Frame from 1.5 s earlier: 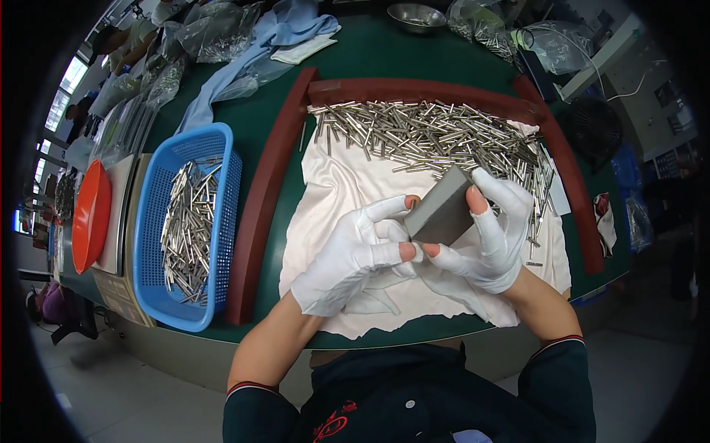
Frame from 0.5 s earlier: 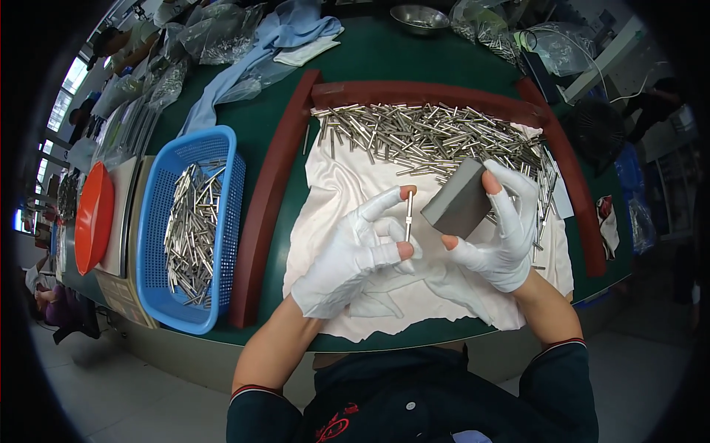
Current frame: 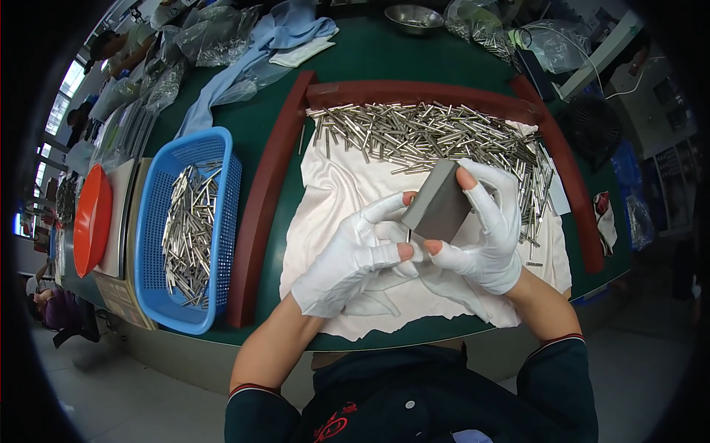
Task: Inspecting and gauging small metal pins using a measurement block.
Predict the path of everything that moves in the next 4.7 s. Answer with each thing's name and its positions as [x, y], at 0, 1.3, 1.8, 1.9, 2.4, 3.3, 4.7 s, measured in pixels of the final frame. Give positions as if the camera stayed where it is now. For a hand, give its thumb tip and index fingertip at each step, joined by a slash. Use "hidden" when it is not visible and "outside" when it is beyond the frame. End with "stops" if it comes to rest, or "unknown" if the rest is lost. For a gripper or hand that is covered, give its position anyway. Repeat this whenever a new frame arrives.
dark gray rectangular block: [438, 203] [457, 194] [441, 202] [432, 206] [438, 208] [428, 215] [443, 207]
left hand: [413, 247]/[408, 199] [406, 242]/[398, 191] [415, 243]/[410, 196] [417, 252]/[415, 206] [420, 253]/[424, 211] [422, 268]/[418, 215] [412, 257]/[406, 201]
right hand: [425, 243]/[456, 167] [438, 234]/[476, 165] [423, 242]/[459, 168] [420, 244]/[457, 169] [422, 248]/[462, 176] [421, 255]/[449, 178] [424, 249]/[459, 177]

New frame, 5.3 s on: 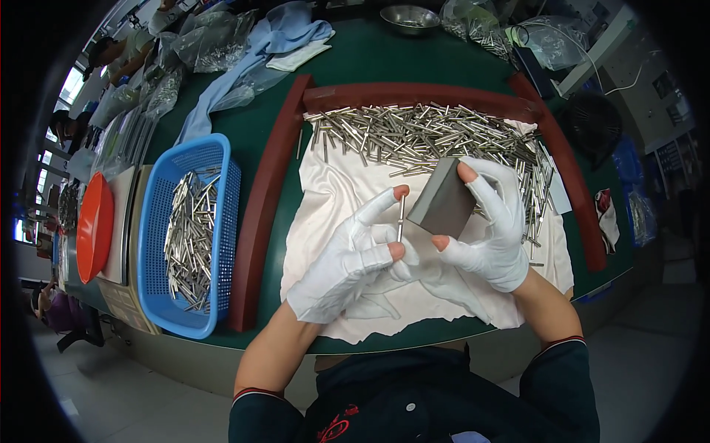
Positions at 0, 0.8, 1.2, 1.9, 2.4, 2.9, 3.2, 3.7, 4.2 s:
dark gray rectangular block: [443, 199] [437, 208] [437, 208] [434, 214] [436, 214] [443, 206] [442, 207] [439, 200] [433, 207]
left hand: [401, 247]/[401, 196] [403, 248]/[403, 201] [406, 254]/[402, 201] [408, 261]/[405, 207] [409, 257]/[402, 203] [409, 254]/[395, 194] [411, 252]/[393, 194] [402, 249]/[382, 193] [405, 250]/[387, 193]
right hand: [433, 239]/[459, 163] [429, 245]/[451, 172] [430, 246]/[447, 172] [434, 246]/[444, 177] [430, 249]/[451, 183] [432, 241]/[461, 175] [428, 242]/[457, 181] [433, 231]/[458, 167] [426, 238]/[447, 177]

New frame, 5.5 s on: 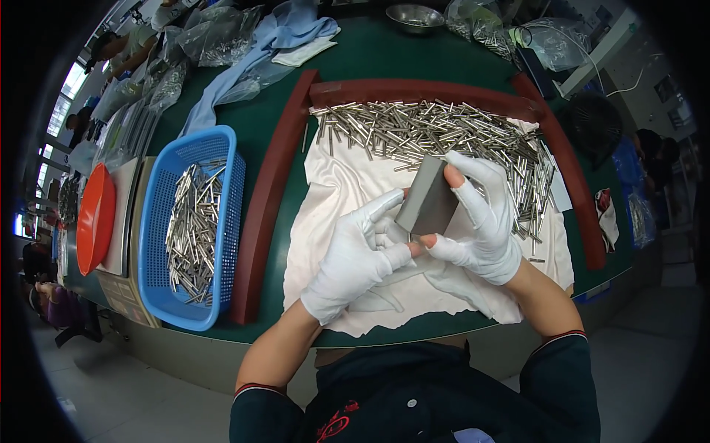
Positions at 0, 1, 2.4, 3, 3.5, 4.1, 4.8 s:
small silver metal pin: [409, 233] [417, 239] [406, 216] [408, 224] [411, 227] [413, 230] [409, 225]
left hand: [416, 246]/[402, 191] [425, 256]/[418, 203] [411, 248]/[403, 197] [415, 246]/[405, 201] [418, 250]/[410, 204] [420, 249]/[415, 202] [416, 243]/[408, 198]
right hand: [424, 238]/[443, 164] [424, 246]/[447, 167] [430, 235]/[444, 168] [432, 235]/[443, 169] [433, 237]/[445, 169] [432, 238]/[444, 171] [438, 230]/[456, 170]

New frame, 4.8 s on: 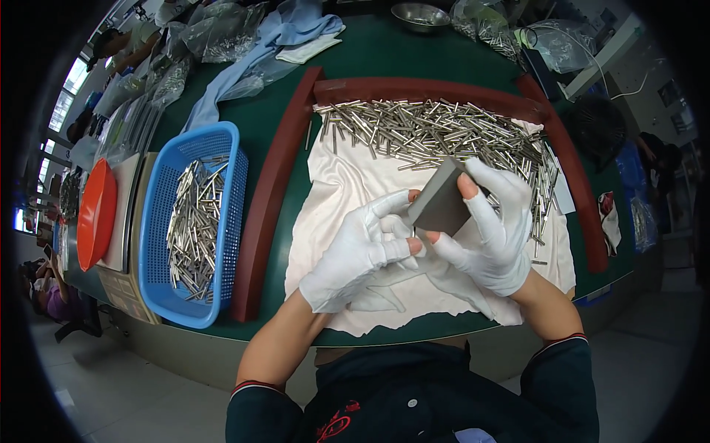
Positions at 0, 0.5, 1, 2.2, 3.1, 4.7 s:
dark gray rectangular block: [440, 200] [446, 197] [440, 200] [451, 191] [465, 177] [440, 193]
small silver metal pin: [414, 225] [410, 209] [408, 206] [410, 204] [402, 202] [416, 226]
left hand: [421, 243]/[413, 197] [415, 237]/[405, 186] [413, 232]/[406, 183] [413, 231]/[406, 183] [400, 217]/[407, 189] [416, 230]/[416, 193]
right hand: [442, 230]/[462, 170] [438, 232]/[463, 160] [434, 234]/[462, 162] [442, 228]/[472, 157] [452, 210]/[484, 146] [433, 231]/[455, 163]

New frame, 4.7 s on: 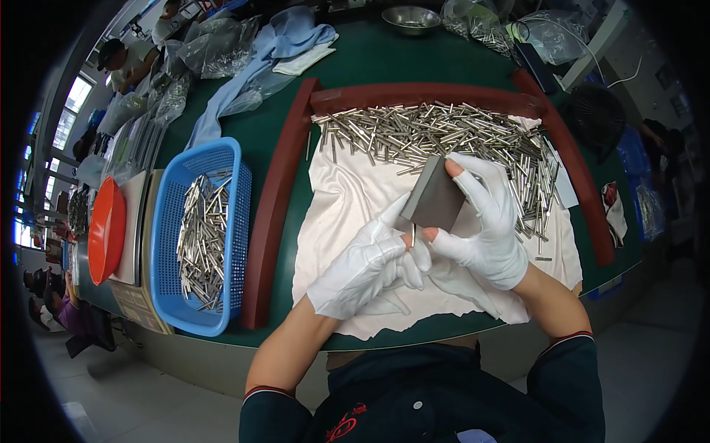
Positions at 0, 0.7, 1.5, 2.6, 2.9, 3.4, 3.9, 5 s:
dark gray rectangular block: [434, 195] [439, 197] [440, 198] [457, 180] [449, 185] [432, 196] [442, 189] [453, 184]
small silver metal pin: [414, 229] [407, 216] [405, 216] [399, 210] [399, 210] [411, 232] [410, 220] [393, 205]
left hand: [412, 233]/[413, 197] [405, 235]/[415, 197] [407, 233]/[404, 193] [403, 230]/[395, 186] [401, 230]/[394, 185] [408, 234]/[415, 196] [404, 232]/[409, 192] [394, 225]/[388, 179]
right hand: [430, 232]/[446, 164] [428, 234]/[452, 166] [431, 235]/[451, 167] [449, 215]/[474, 144] [446, 219]/[464, 150] [425, 237]/[444, 164] [430, 231]/[459, 157] [447, 215]/[471, 149]

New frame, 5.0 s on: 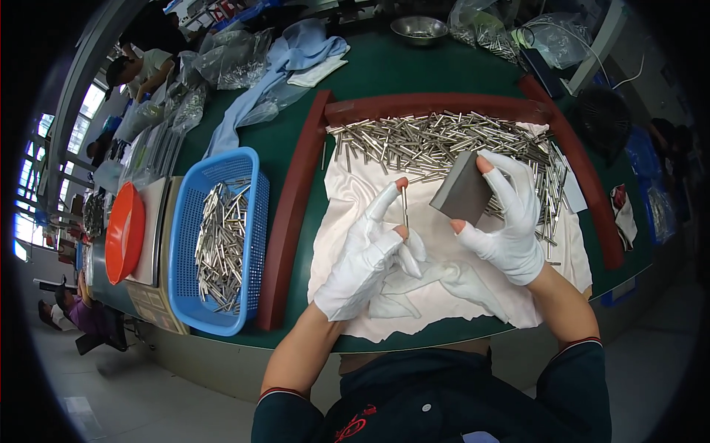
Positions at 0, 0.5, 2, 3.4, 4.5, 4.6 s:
dark gray rectangular block: [461, 189] [482, 175] [479, 178] [529, 136] [518, 143] [517, 144]
small silver metal pin: [405, 210] [352, 190] hidden hidden hidden hidden
left hand: [405, 229]/[400, 185] [337, 196]/[336, 190] [198, 251]/[197, 251] [413, 182]/[420, 172] [413, 206]/[416, 194] [410, 214]/[414, 202]
right hand: [457, 220]/[477, 155] [474, 203]/[499, 143] [469, 210]/[499, 148] [558, 134]/[527, 128] [548, 142]/[515, 133] [548, 143]/[514, 134]

